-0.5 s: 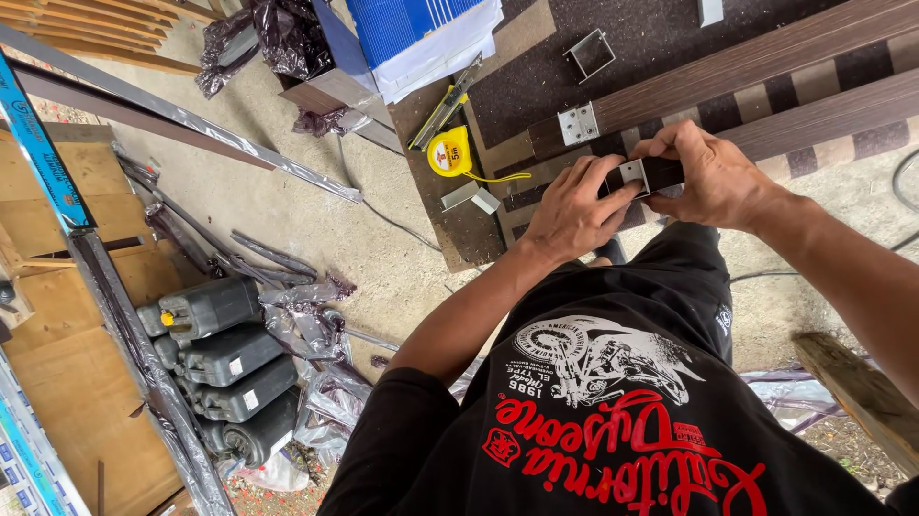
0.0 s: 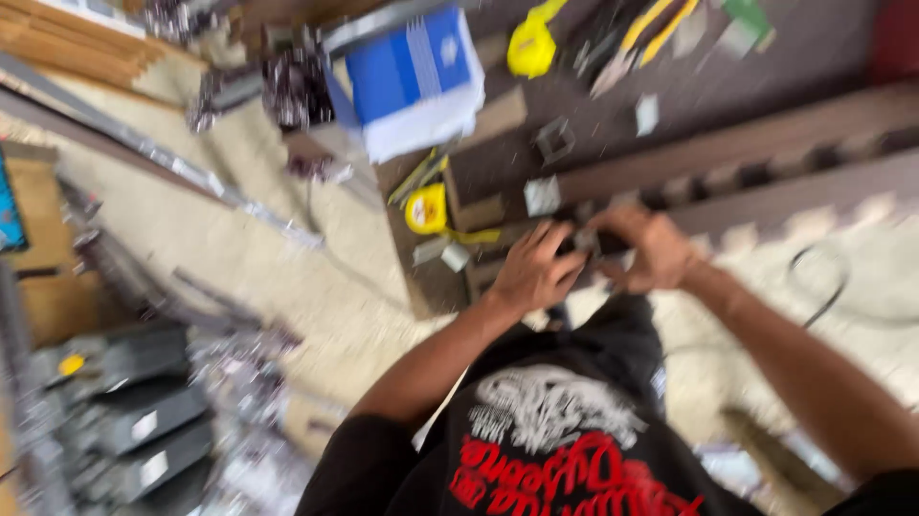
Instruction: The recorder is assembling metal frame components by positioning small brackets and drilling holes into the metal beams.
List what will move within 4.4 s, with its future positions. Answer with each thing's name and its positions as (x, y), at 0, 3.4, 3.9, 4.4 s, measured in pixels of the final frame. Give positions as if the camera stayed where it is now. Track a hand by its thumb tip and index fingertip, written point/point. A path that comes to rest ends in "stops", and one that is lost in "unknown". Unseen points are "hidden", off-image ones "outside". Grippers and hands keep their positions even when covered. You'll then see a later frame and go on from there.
small silver angle bracket: (587, 244) (567, 257) (579, 251) (578, 246)
yellow electric drill: hidden (705, 257) (631, 255) (682, 240)
left hand: (578, 267)/(585, 254) (556, 278)/(561, 271) (567, 273)/(568, 264) (568, 270)/(572, 259)
right hand: (600, 268)/(593, 224) (744, 316)/(730, 245) (650, 295)/(626, 227) (712, 292)/(700, 230)

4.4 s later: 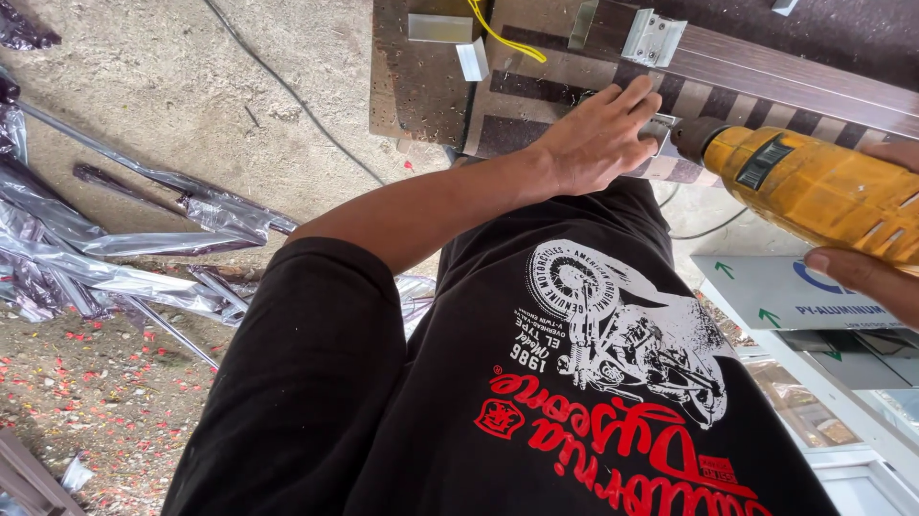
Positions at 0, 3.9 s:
yellow electric drill: (811, 186) (782, 127)
right hand: (814, 255)/(841, 185) (841, 156)/(877, 32)

